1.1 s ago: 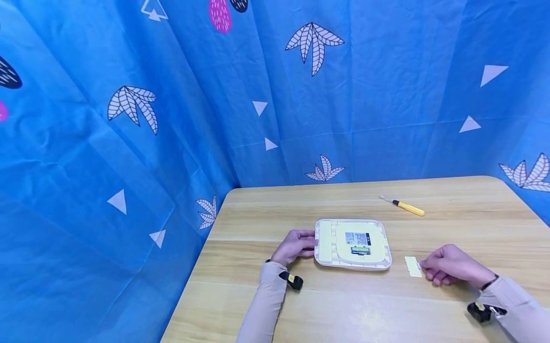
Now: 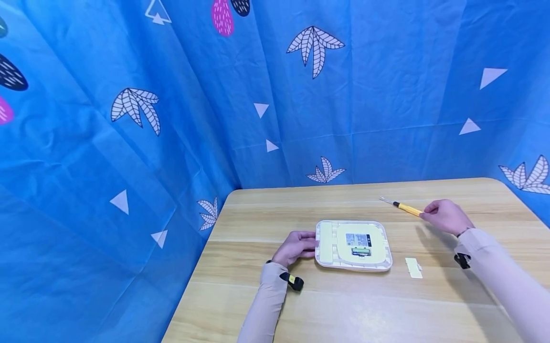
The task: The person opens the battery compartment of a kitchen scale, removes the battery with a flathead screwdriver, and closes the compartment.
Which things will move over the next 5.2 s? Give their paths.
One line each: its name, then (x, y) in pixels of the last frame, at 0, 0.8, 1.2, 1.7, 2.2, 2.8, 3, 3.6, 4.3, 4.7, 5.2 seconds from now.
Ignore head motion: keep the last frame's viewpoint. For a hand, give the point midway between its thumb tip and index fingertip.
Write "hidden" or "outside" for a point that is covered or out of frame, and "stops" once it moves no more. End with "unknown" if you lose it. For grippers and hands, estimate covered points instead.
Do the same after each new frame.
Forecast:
yellow-handled flathead screwdriver: (406, 208) (405, 208) (405, 208) (406, 210) (409, 204) (419, 206) (418, 210) (413, 215) (405, 217) (400, 223) (392, 231)
right hand: (421, 216) (419, 215) (417, 218) (417, 222) (419, 207) (425, 197) (426, 198) (411, 215) (407, 215) (403, 220) (395, 227)

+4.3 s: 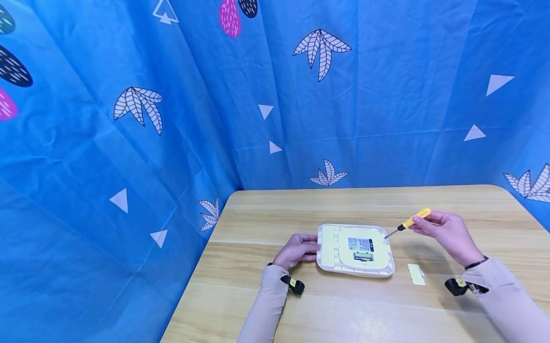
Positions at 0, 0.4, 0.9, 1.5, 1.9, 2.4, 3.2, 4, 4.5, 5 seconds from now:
yellow-handled flathead screwdriver: (409, 222) (403, 228) (395, 236) (392, 239) (391, 240) (387, 240) (396, 244) (401, 246) stops
right hand: (410, 220) (406, 225) (398, 231) (395, 234) (393, 236) (386, 241) (398, 243) (407, 243) stops

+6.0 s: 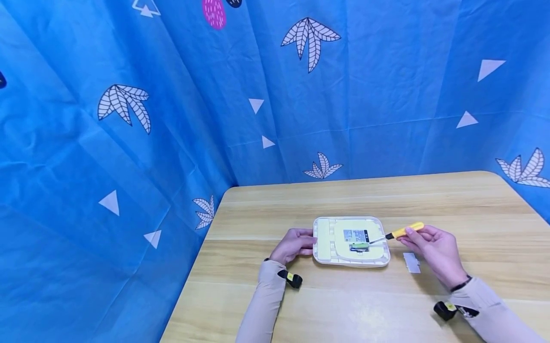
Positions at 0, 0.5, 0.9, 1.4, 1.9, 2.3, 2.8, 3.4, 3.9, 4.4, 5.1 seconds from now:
yellow-handled flathead screwdriver: (397, 233) (393, 236) (389, 237) (385, 237) (381, 238) (378, 238) (391, 236) (395, 237) stops
right hand: (402, 231) (397, 234) (392, 235) (386, 235) (381, 239) (377, 240) (394, 234) (400, 236) stops

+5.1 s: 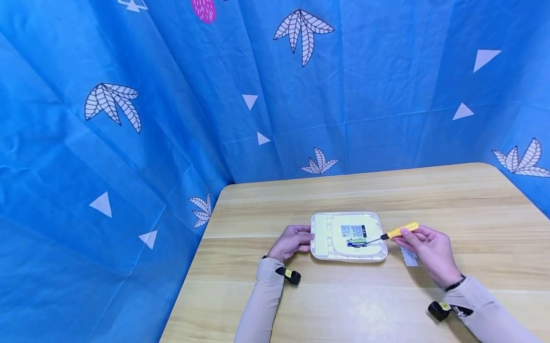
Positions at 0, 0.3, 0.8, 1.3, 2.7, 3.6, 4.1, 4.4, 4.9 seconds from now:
yellow-handled flathead screwdriver: (392, 234) (392, 234) (397, 233) (413, 224) (430, 198) (418, 209) (414, 216) stops
right hand: (397, 232) (398, 232) (404, 231) (420, 223) (430, 201) (416, 213) (411, 220) (411, 222) (410, 225)

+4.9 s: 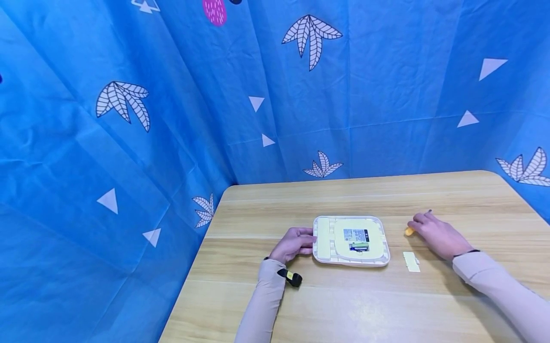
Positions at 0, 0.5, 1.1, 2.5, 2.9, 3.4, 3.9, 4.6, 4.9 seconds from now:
right hand: (413, 230) (414, 231) (414, 229) (371, 247) (370, 251) (367, 249) (366, 249) (369, 247) (374, 245)

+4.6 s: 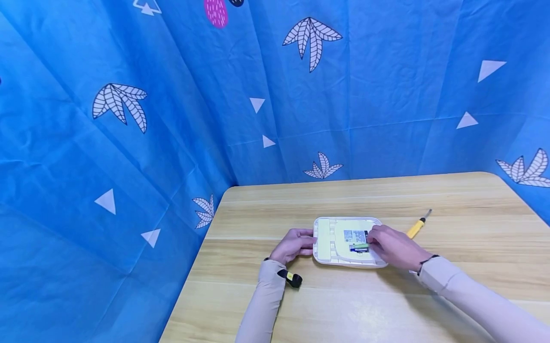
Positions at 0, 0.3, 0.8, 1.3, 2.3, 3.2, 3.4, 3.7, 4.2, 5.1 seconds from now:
green battery: (361, 246) (364, 246) (375, 242) (387, 231) (399, 217) stops
right hand: (369, 249) (374, 247) (382, 244) (394, 233) (407, 219) (408, 223) (407, 223) (407, 224) (405, 224) (372, 244)

